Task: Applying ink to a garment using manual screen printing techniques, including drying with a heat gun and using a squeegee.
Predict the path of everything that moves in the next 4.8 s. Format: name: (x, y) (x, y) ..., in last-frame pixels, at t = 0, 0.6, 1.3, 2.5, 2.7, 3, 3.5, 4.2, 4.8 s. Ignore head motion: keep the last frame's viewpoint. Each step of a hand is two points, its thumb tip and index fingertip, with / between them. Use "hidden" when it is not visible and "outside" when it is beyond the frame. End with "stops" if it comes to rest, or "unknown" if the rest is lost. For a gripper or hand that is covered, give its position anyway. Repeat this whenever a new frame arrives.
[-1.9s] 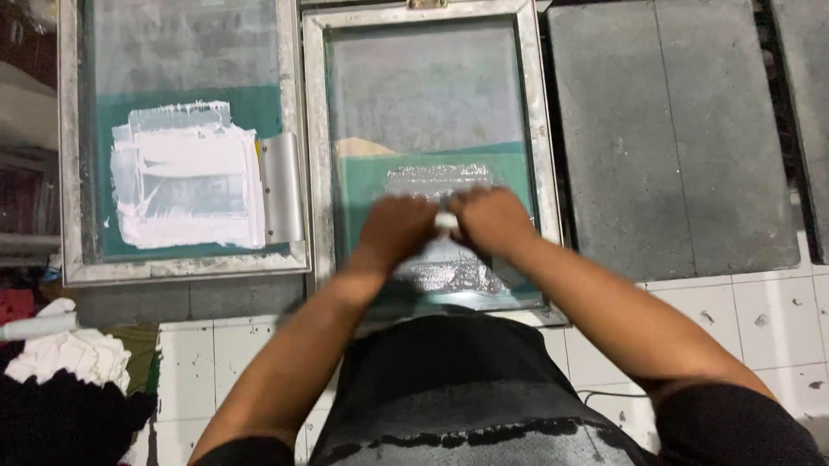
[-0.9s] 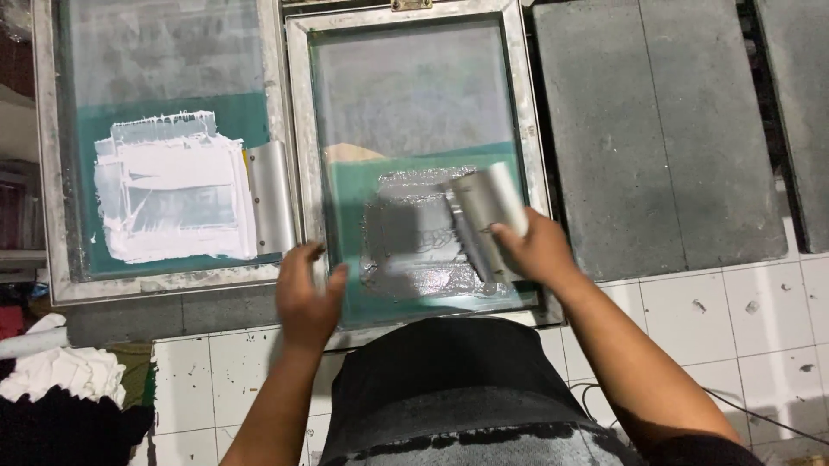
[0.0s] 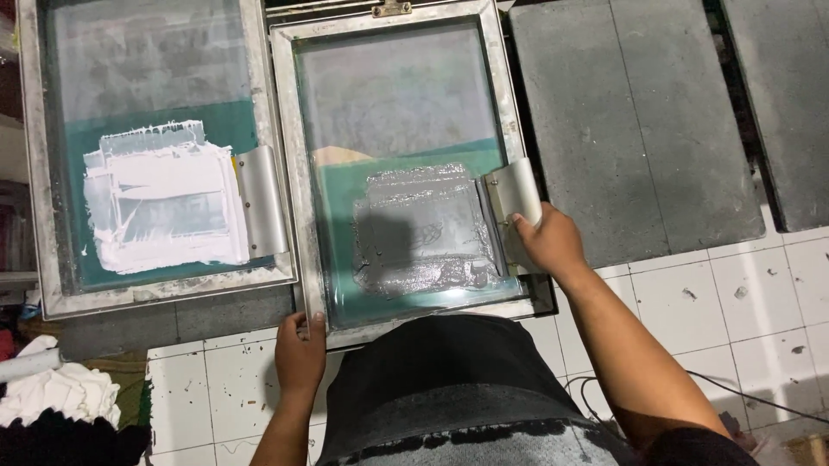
screen frame with gray ink: (408, 168) (410, 167) (414, 164) (620, 120) (649, 115) (651, 115) (651, 115) (615, 119) (615, 119)
metal squeegee with gray ink: (510, 217) (518, 222) (756, 183) stops
left hand: (318, 314)/(307, 314) (314, 307)/(324, 324) (307, 305)/(322, 324) (518, 263)/(512, 279) (559, 259)/(544, 267) (574, 257)/(542, 260) (574, 255)/(561, 273) (539, 265)/(530, 282) (543, 264)/(534, 282)
right hand: (514, 216)/(531, 217) (536, 227)/(558, 237) (567, 259)/(553, 276) (799, 240)/(771, 264) outside/(822, 263) (828, 220)/(828, 256) (819, 216)/(820, 250) (782, 216)/(760, 243) (773, 219)/(756, 243)

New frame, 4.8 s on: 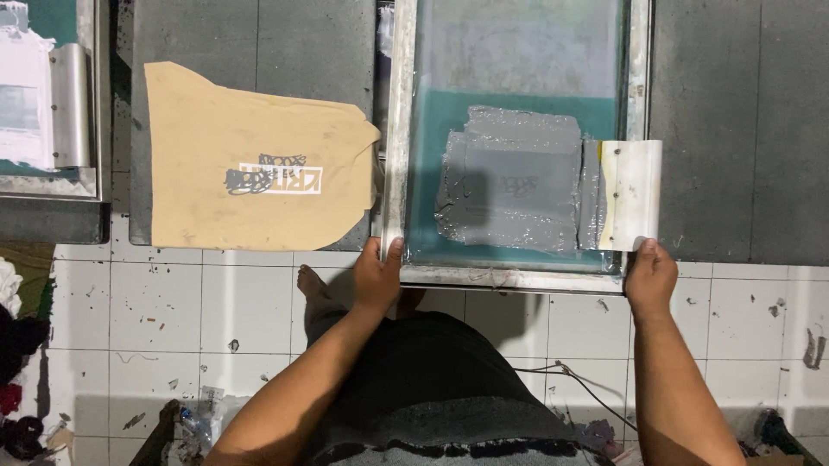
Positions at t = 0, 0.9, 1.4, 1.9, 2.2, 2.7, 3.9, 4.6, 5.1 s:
screen frame with white ink: (36, 67) (36, 67) (36, 67) (36, 67) (36, 67) (42, 28) (147, 19) (161, 55) (167, 58)
left hand: (398, 239)/(391, 256) (409, 262)/(377, 262) (351, 272)/(343, 268) (180, 202)/(184, 193) outside outside outside/(35, 218) (1, 222)/(58, 246) (18, 210)/(68, 234)
right hand: (652, 244)/(634, 265) (651, 243)/(637, 255) (664, 243)/(662, 245) (375, 176)/(377, 161) (354, 151)/(367, 150) (120, 199)/(183, 188) (306, 212)/(322, 197) (309, 217)/(314, 224) (305, 215)/(314, 235)

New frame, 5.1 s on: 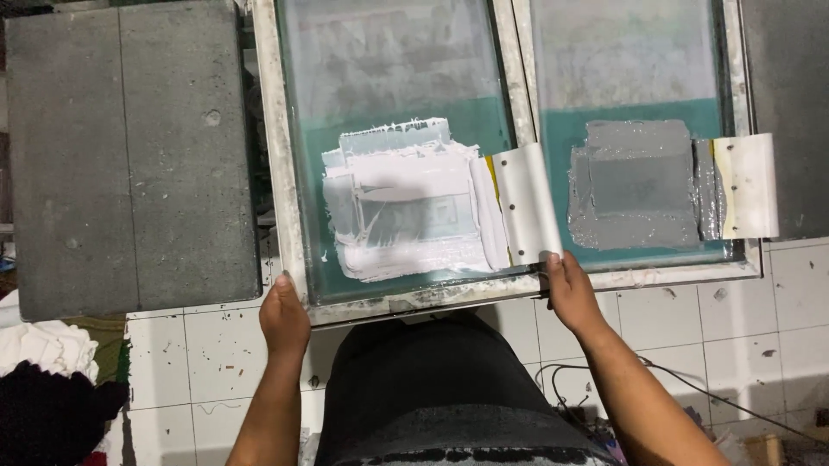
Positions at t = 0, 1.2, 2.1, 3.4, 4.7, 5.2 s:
screen frame with white ink: (398, 129) (395, 131) (395, 142) (386, 150) (386, 145) (381, 142)
metal squeegee with white ink: (523, 207) (523, 207) (523, 207) (523, 207) (409, 199) (320, 234)
left hand: (280, 281)/(304, 297) (247, 282)/(275, 310) (254, 288)/(257, 327) (236, 291)/(267, 288) (331, 330)/(292, 292) (317, 330)/(300, 293)
right hand: (556, 251)/(545, 267) (563, 267)/(542, 277) (567, 279)/(553, 302) (490, 274)/(514, 266) (423, 212)/(441, 214) (357, 258)/(357, 250)

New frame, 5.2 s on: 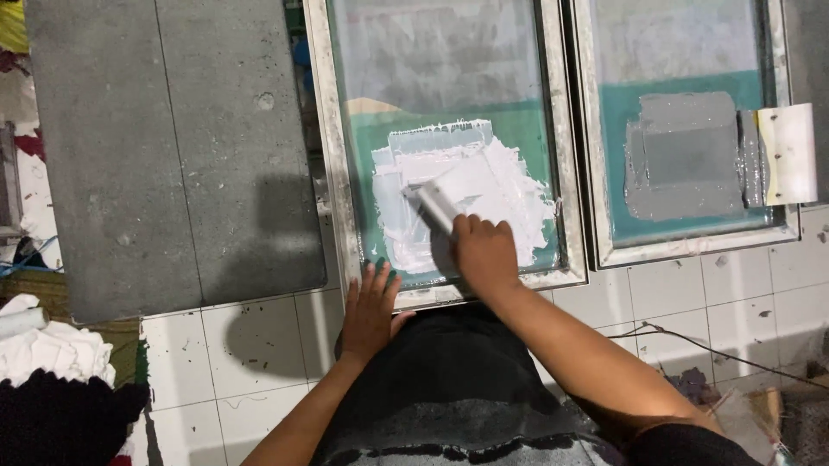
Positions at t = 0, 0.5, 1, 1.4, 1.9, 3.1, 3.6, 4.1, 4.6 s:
metal squeegee with white ink: (447, 215) (438, 227) (438, 189) (450, 208) (417, 212) (465, 239) (477, 224) (463, 148) (477, 141)
left hand: (416, 313)/(399, 277) (408, 312)/(393, 277) (408, 311)/(394, 277) (407, 310)/(393, 276) (405, 309)/(389, 276) (408, 310)/(392, 276) (465, 226)/(447, 212) (454, 160)/(443, 145) (472, 157)/(451, 142)
right hand: (465, 238)/(463, 231) (442, 239)/(472, 235) (450, 199)/(448, 189) (468, 229)/(476, 216) (420, 218)/(433, 218) (489, 249)/(488, 242) (490, 231)/(495, 218) (473, 161)/(477, 144) (480, 158)/(487, 138)

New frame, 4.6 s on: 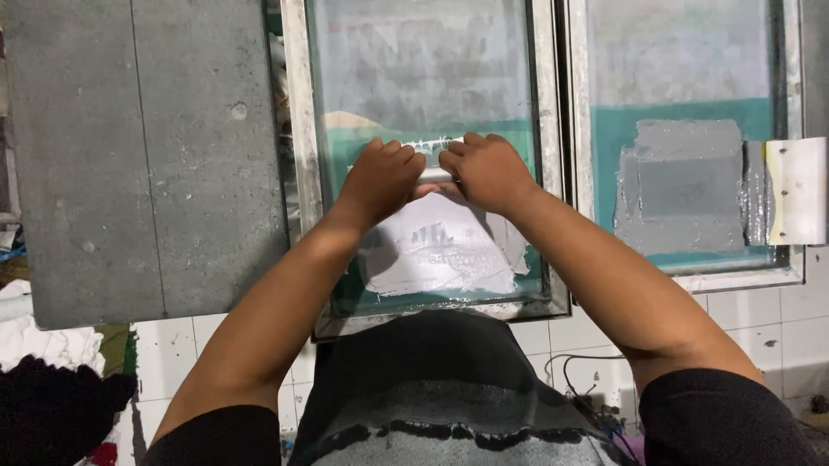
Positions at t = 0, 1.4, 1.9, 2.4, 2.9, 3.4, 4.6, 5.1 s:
metal squeegee with white ink: (434, 175) (434, 208) (450, 249) (439, 178) (438, 246) (421, 198) (452, 272) (434, 209)
left hand: (433, 188)/(410, 172) (436, 226)/(417, 209) (449, 265)/(426, 248) (443, 194)/(414, 175) (435, 268)/(419, 249) (416, 226)/(400, 205) (447, 294)/(437, 273) (431, 233)/(414, 217)
right hand: (443, 189)/(452, 168) (442, 216)/(456, 209) (454, 270)/(471, 253) (452, 190)/(466, 173) (451, 251)/(463, 252) (433, 218)/(440, 203) (473, 288)/(477, 276) (448, 221)/(455, 216)

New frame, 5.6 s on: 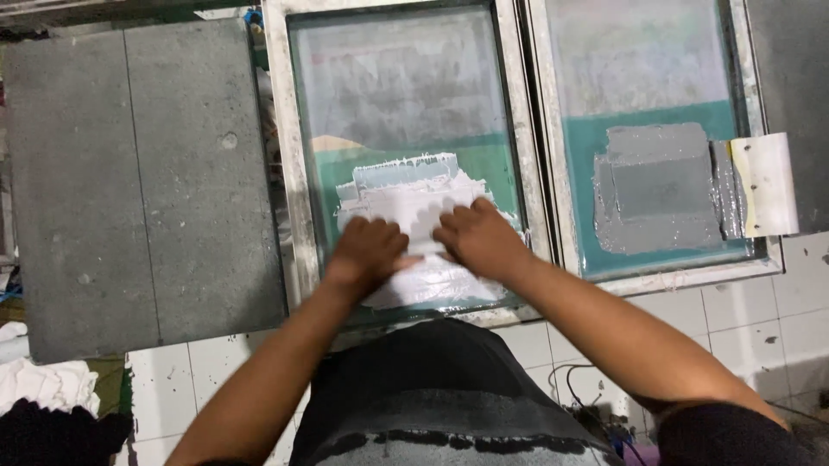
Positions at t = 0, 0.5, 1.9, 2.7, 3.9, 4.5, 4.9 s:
metal squeegee with white ink: (422, 242) (414, 178) (427, 197) (433, 267) (427, 202) (422, 178) (421, 178)
left hand: (417, 263)/(396, 247) (418, 188)/(392, 171) (416, 214)/(407, 200) (439, 278)/(414, 265) (430, 225)/(406, 207) (430, 191)/(403, 175) (431, 191)/(403, 175)
right hand: (440, 251)/(446, 239) (429, 190)/(440, 175) (432, 217)/(446, 197) (444, 267)/(452, 259) (435, 223)/(447, 207) (434, 197)/(447, 179) (435, 197)/(447, 179)

